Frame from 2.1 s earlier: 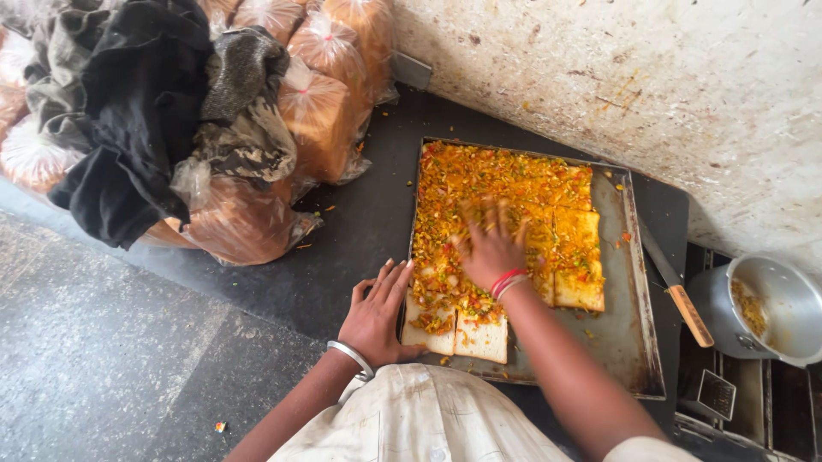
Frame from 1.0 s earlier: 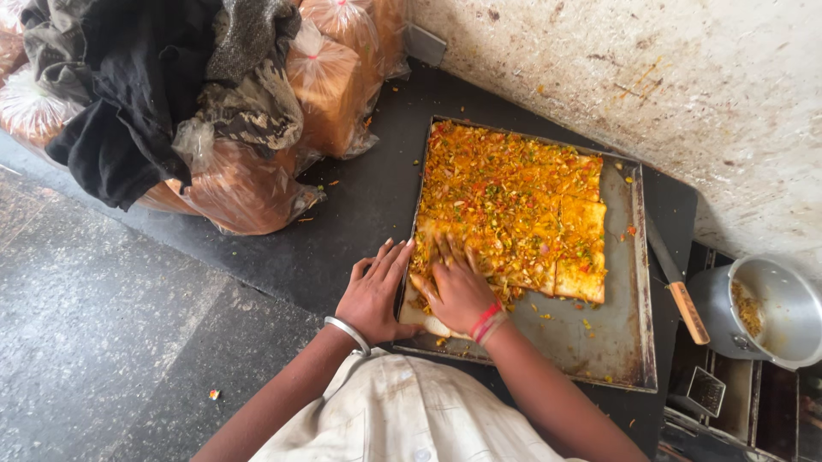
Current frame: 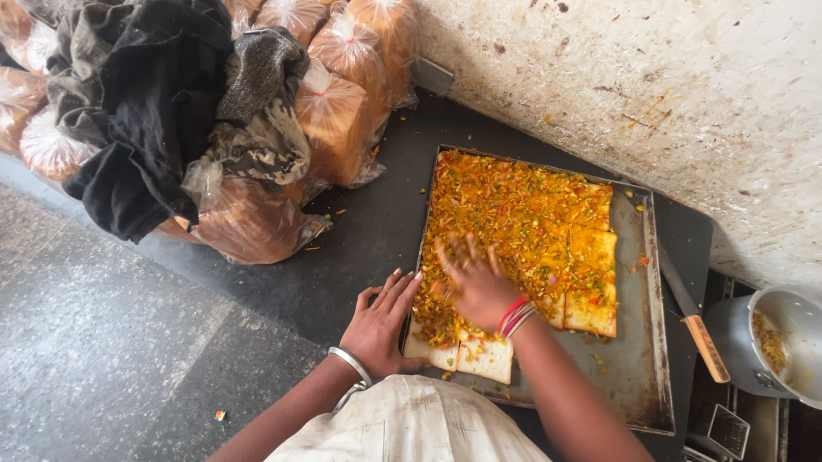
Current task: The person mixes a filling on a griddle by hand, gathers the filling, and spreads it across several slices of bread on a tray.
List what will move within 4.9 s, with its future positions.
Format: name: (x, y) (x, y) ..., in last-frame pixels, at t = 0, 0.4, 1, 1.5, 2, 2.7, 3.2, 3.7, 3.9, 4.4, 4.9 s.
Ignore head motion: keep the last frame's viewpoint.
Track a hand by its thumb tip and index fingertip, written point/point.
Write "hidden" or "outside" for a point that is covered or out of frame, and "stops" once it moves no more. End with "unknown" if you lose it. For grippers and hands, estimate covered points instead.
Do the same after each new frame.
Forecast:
orange chopped vegetable filling: (511, 241) (514, 241) (507, 246) (511, 246) (509, 249) (509, 242) (525, 231) (517, 246) stops
left hand: (424, 367)/(417, 274) (428, 369)/(419, 276) (430, 364)/(418, 271) (432, 367)/(422, 272) (433, 363)/(421, 269) (434, 359)/(421, 269) (438, 355)/(421, 269) (437, 360)/(421, 273) (436, 360)/(421, 275) (430, 364)/(422, 277) (425, 369)/(427, 278)
right hand: (434, 288)/(438, 238) (437, 318)/(455, 265) (476, 277)/(490, 230) (432, 281)/(453, 237) (525, 273)/(541, 237) (559, 266)/(580, 231) (654, 233)/(665, 235) (553, 319)/(590, 285) (536, 294)/(563, 271) (590, 298)/(589, 292) (581, 314)/(575, 289)

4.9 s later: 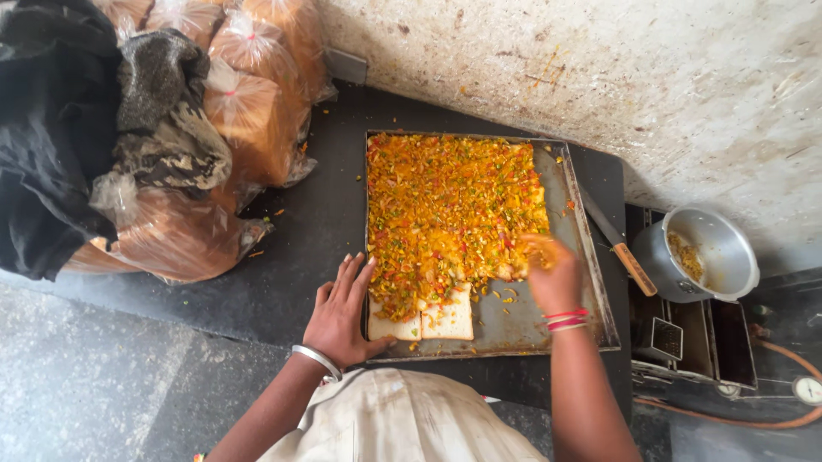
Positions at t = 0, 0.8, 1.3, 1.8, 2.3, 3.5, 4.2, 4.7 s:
right hand: (523, 262)/(513, 240) (496, 312)/(502, 292) (474, 301)/(470, 269) (469, 298)/(463, 280) (437, 191)/(444, 171) (422, 220)/(418, 188) (407, 185)/(419, 150) (387, 268)/(380, 218)

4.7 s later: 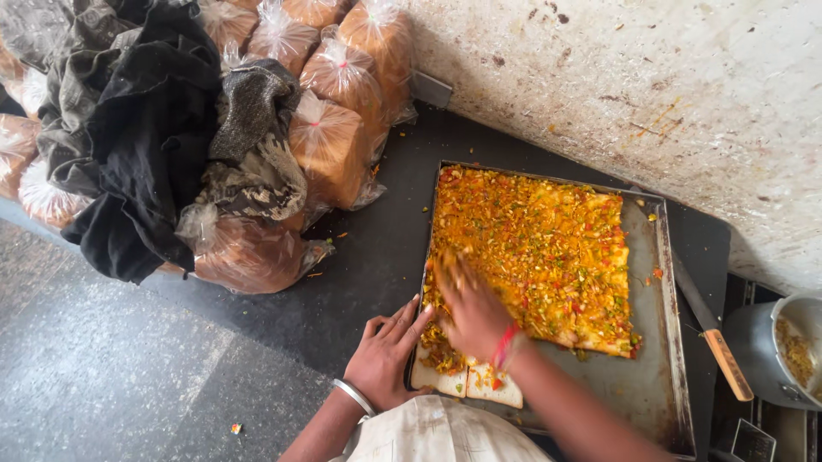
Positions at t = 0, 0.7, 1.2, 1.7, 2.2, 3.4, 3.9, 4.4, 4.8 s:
right hand: (438, 314)/(439, 260) (448, 332)/(439, 311) (448, 372)/(435, 340) (451, 367)/(435, 340) (456, 397)/(439, 357) (536, 362)/(536, 330) (452, 395)/(479, 338) (469, 380)/(495, 326) (520, 346)/(511, 319)

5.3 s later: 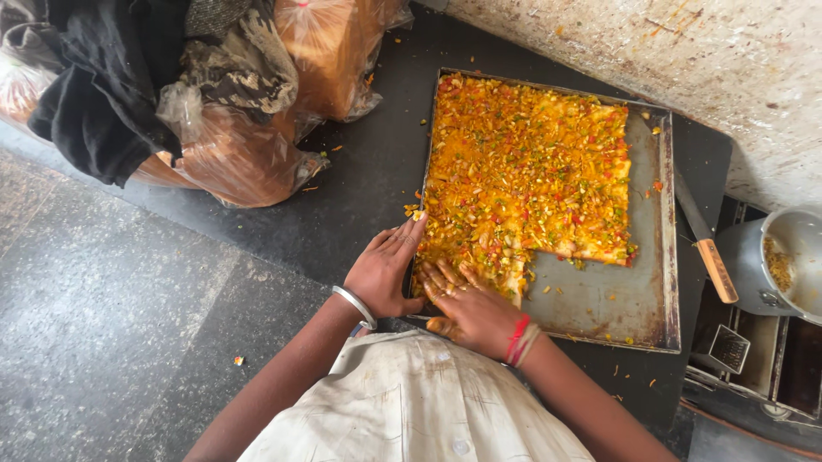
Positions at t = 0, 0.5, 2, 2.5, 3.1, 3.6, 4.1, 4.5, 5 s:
right hand: (429, 322)/(421, 269) (462, 311)/(470, 259) (534, 299)/(533, 258) (511, 313)/(529, 296) (534, 281)/(534, 271) (523, 345)/(503, 313) (494, 329)/(476, 306) (465, 340)/(447, 313) (516, 350)/(514, 323)

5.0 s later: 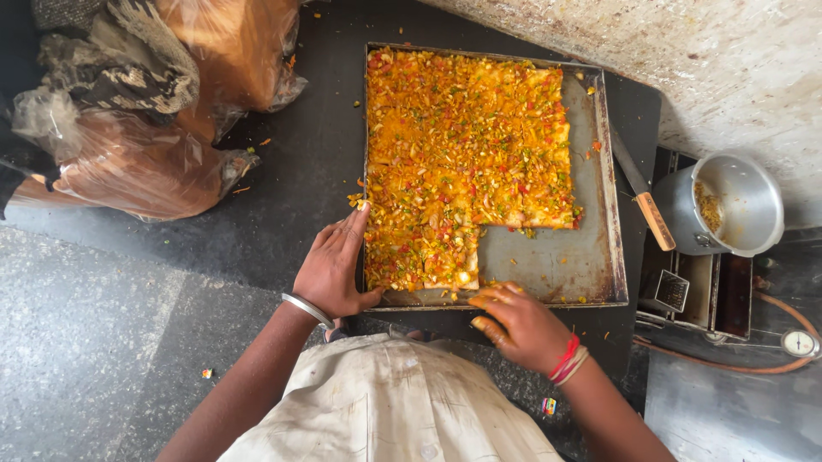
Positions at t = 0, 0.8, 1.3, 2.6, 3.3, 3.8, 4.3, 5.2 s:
left hand: (379, 293)/(361, 203) (380, 292)/(360, 204) (379, 292)/(362, 202) (394, 290)/(362, 199) (392, 280)/(361, 199) stops
right hand: (477, 327)/(473, 300) (550, 307)/(538, 290) (485, 270)/(467, 255) (580, 202)/(595, 188) (563, 251)/(566, 243) (514, 250)/(515, 232) (484, 248)/(484, 227) (534, 305)/(517, 277)

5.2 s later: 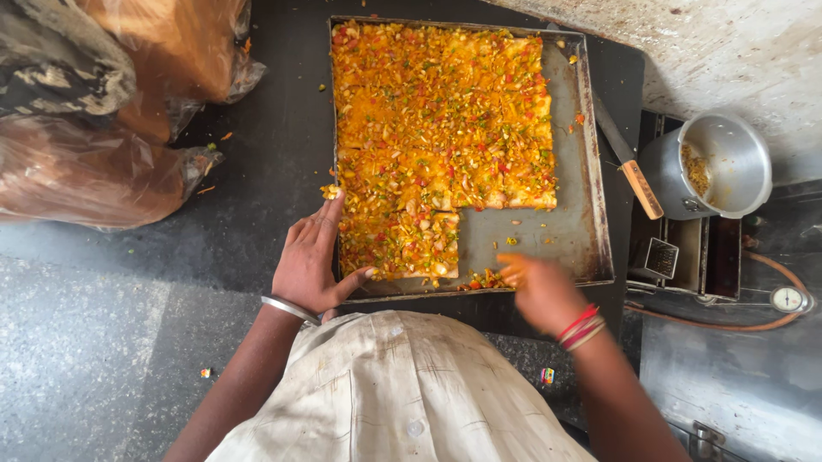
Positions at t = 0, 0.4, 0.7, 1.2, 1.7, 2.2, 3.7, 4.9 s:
orange chopped vegetable filling: (439, 133) (436, 138) (439, 140) (438, 144) (437, 144) (438, 144) (438, 148) (440, 151)
left hand: (368, 275)/(333, 192) (368, 274)/(333, 195) (369, 273)/(334, 197) (365, 264)/(328, 196) (366, 264)/(325, 195) (363, 261)/(322, 193) (361, 260)/(323, 197) (379, 273)/(353, 199)
right hand: (522, 287)/(503, 260) (468, 287)/(466, 278) (498, 302)/(491, 287) (552, 278)/(561, 281) (476, 203)/(475, 218) (445, 179)/(475, 140) (398, 109)/(420, 71) (550, 187)/(551, 186)

